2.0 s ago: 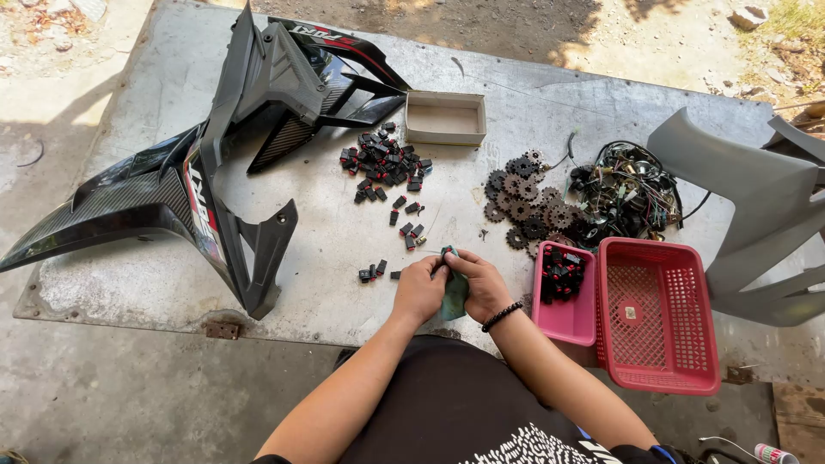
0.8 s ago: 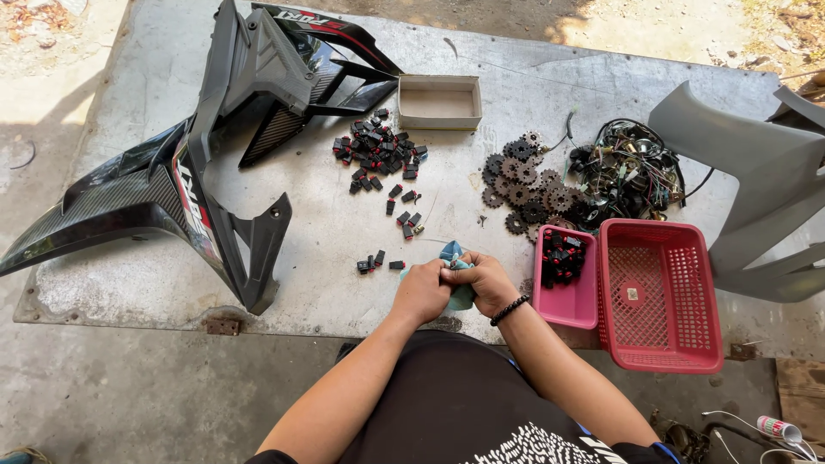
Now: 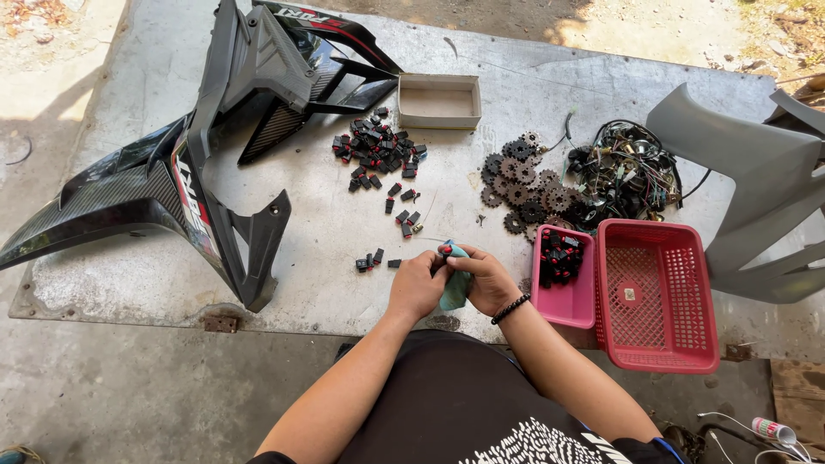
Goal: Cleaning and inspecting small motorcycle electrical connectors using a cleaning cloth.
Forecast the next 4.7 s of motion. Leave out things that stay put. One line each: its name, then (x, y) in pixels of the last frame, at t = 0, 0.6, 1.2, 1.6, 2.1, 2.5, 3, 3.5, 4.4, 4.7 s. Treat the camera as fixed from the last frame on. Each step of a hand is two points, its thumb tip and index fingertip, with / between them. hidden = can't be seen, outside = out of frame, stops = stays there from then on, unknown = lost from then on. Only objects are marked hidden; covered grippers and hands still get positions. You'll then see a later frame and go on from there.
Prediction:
teal cleaning cloth: (454, 289) (452, 288) (456, 284) (455, 287) (455, 282) (446, 270) (459, 272) (485, 278) (480, 282) (456, 280)
small black and red connector: (441, 256) (441, 259) (435, 263) (435, 263) (433, 264) (427, 243) (451, 242) (516, 263) hidden hidden
small black and red connector: hidden hidden hidden hidden hidden hidden hidden hidden (465, 254) (436, 256)
left hand: (449, 267)/(445, 272) (448, 269)/(443, 274) (444, 268)/(439, 281) (446, 273)/(437, 282) (444, 268)/(438, 280) (430, 252)/(428, 260) (452, 255)/(450, 260) (495, 270)/(506, 257) (478, 265)/(470, 248) (438, 253)/(436, 242)
right hand: (445, 257)/(443, 246) (449, 255)/(447, 249) (441, 265)/(451, 264) (452, 258)/(442, 256) (442, 259)/(443, 260) (450, 248)/(443, 223) (456, 245)/(455, 237) (523, 261)/(520, 263) (494, 244)/(491, 250) (465, 243)/(457, 244)

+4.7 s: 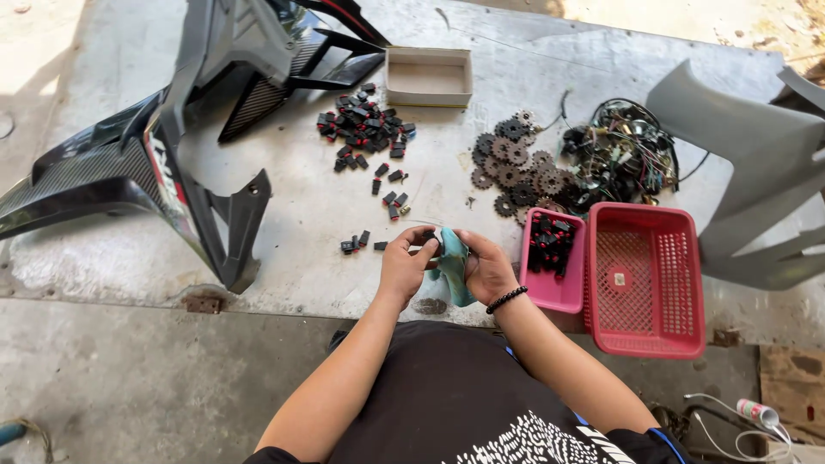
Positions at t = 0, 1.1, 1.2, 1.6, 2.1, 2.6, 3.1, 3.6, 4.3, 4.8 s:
teal cleaning cloth: (452, 268) (447, 274) (446, 271) (446, 274) (451, 272) (446, 275) (446, 270) (482, 286) (456, 278) (414, 259)
small black and red connector: (433, 244) (434, 238) (435, 232) (435, 235) (434, 237) (434, 239) (428, 226) (475, 240) hidden hidden
left hand: (435, 241)/(433, 230) (437, 246)/(433, 235) (434, 240)/(429, 230) (439, 245)/(434, 238) (434, 242)/(429, 238) (440, 245)/(442, 237) (424, 235)/(421, 228) (471, 247)/(473, 232) (447, 251)/(443, 244) (408, 245)/(401, 237)
right hand: (462, 231)/(454, 232) (457, 227)/(449, 235) (472, 219)/(466, 223) (446, 229)/(437, 223) (450, 228)/(441, 226) (450, 238)/(442, 237) (465, 241)/(463, 243) (476, 247)/(477, 245) (477, 231)/(470, 230) (423, 227)/(424, 219)

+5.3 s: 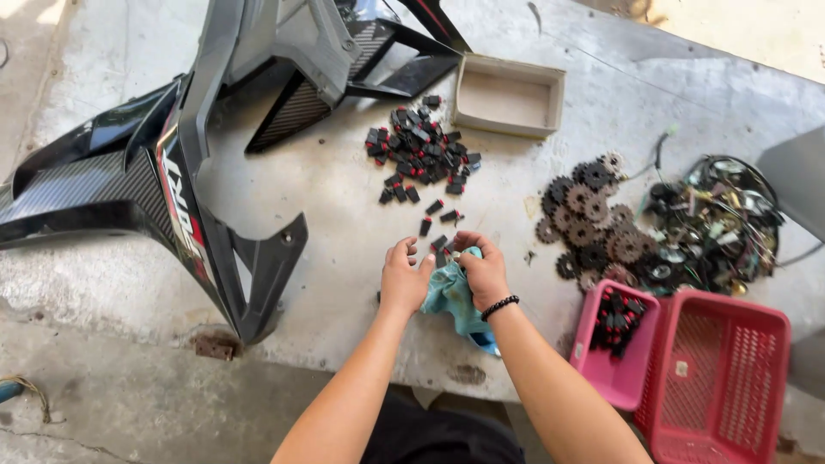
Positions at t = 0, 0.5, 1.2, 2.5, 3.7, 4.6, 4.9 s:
teal cleaning cloth: (455, 296) (451, 222) (451, 222) (473, 321) (502, 383) (612, 439) (586, 417)
handful of black and red connectors: hidden (429, 153) (423, 176) (432, 271) (483, 315) (548, 360) (539, 362)
left hand: (431, 257)/(416, 241) (417, 180)/(389, 161) (418, 168)/(411, 165) (413, 246)/(423, 254) (494, 302)/(494, 300) (570, 355)/(565, 356) (561, 355)/(558, 353)
right hand: (464, 262)/(458, 235) (451, 179)/(458, 136) (438, 188)/(427, 162) (460, 273)/(462, 260) (511, 304)/(510, 311) (584, 379)/(591, 344) (564, 374)/(578, 352)

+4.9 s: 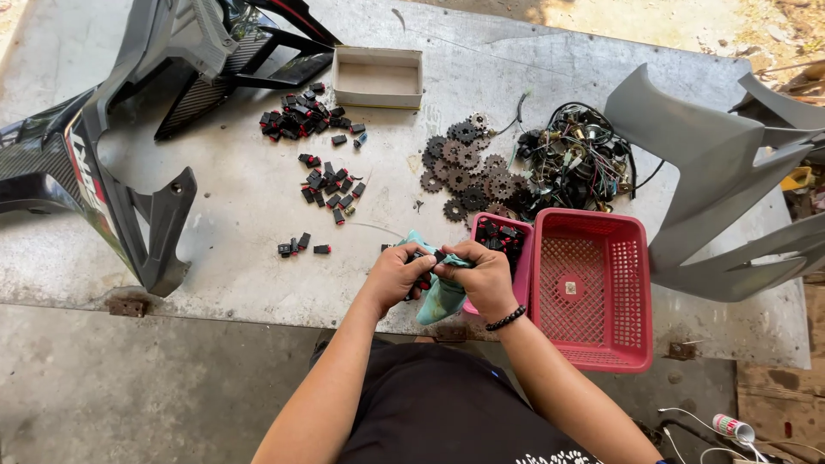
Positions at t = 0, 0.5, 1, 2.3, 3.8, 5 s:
teal cleaning cloth: (438, 291) (414, 264) (388, 279) (451, 294) (378, 280) (400, 274)
handful of black and red connectors: (419, 276) (386, 256) (360, 251) (445, 264) (345, 270) (383, 262)
left hand: (431, 260)/(433, 264) (396, 246)/(396, 251) (375, 242)/(377, 247) (455, 262)/(455, 268) (347, 237)/(354, 255) (382, 226)/(393, 255)
right hand: (432, 273)/(441, 251) (409, 218)/(425, 215) (378, 240)/(388, 245) (477, 270)/(471, 251) (350, 256)/(351, 246) (384, 244)/(386, 237)

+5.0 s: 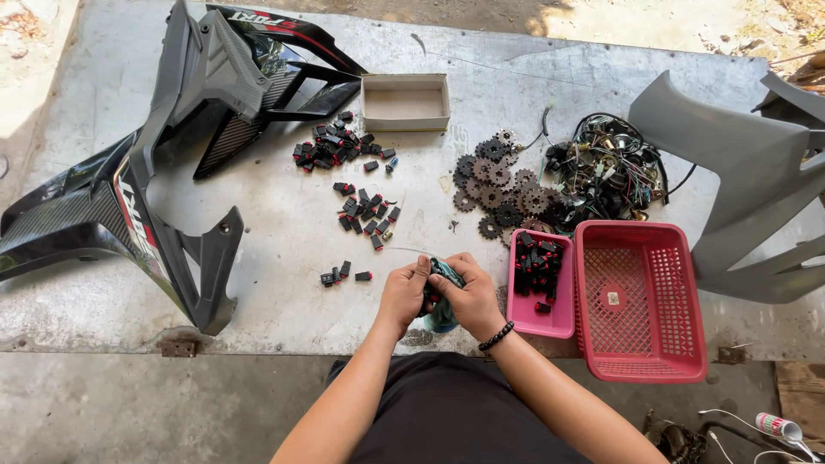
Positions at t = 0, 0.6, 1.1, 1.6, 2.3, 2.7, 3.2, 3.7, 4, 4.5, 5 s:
teal cleaning cloth: (442, 302) (439, 295) (461, 301) (482, 310) (427, 307) (436, 303) (438, 295) (436, 294) (441, 295) stops
handful of black and red connectors: (428, 293) (426, 295) (453, 297) (469, 290) (399, 286) (415, 274) (422, 286) (417, 285) (418, 289) stops
left hand: (424, 257)/(437, 284) (426, 254)/(435, 282) (461, 258)/(465, 286) (462, 246)/(483, 273) (387, 245)/(403, 251) (433, 268)/(433, 263) (433, 264)/(435, 271) (424, 258)/(427, 268) (424, 259)/(427, 270) (427, 266)/(431, 276) (426, 267)/(429, 278)
right hand: (431, 276)/(431, 268) (425, 273)/(427, 268) (455, 278)/(457, 273) (494, 267)/(494, 283) (419, 272)/(416, 269) (443, 252)/(436, 262) (436, 254)/(429, 246) (431, 258)/(431, 252) (431, 260)/(430, 252) (431, 265)/(430, 258) (432, 268)/(434, 264)

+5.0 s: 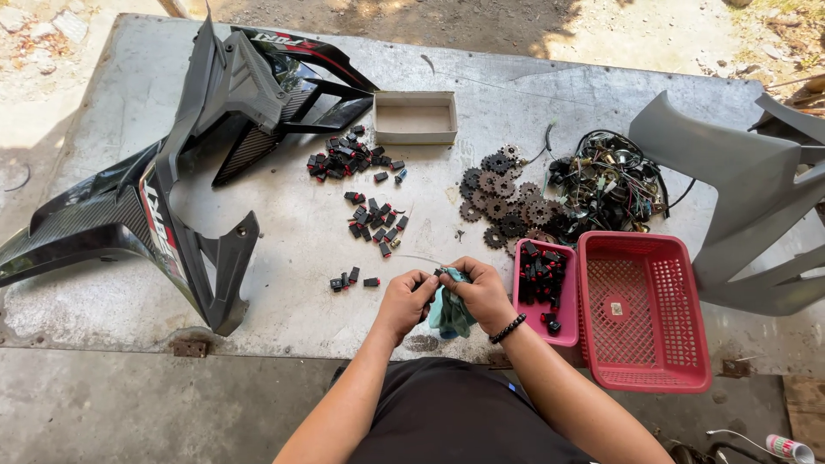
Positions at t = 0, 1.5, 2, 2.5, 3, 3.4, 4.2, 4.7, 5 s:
teal cleaning cloth: (451, 307) (482, 310) (491, 321) (470, 295) (446, 303) (449, 301) (445, 299) (442, 300) (439, 303)
handful of black and red connectors: (427, 304) (462, 277) (477, 296) (436, 290) (426, 304) (423, 307) stops
left hand: (434, 277)/(436, 288) (476, 270)/(475, 281) (482, 274)/(492, 276) (456, 276)/(450, 273) (428, 265)/(431, 286) (433, 270)/(436, 283) (439, 273)/(434, 287) (431, 272)/(428, 289) (432, 278)/(424, 292)
right hand: (440, 277)/(441, 274) (492, 261)/(487, 262) (524, 279)/(522, 284) (487, 277)/(495, 265) (434, 287)/(437, 270) (440, 279)/(445, 276) (427, 283)/(447, 278) (430, 275)/(439, 280) (421, 285)/(434, 279)

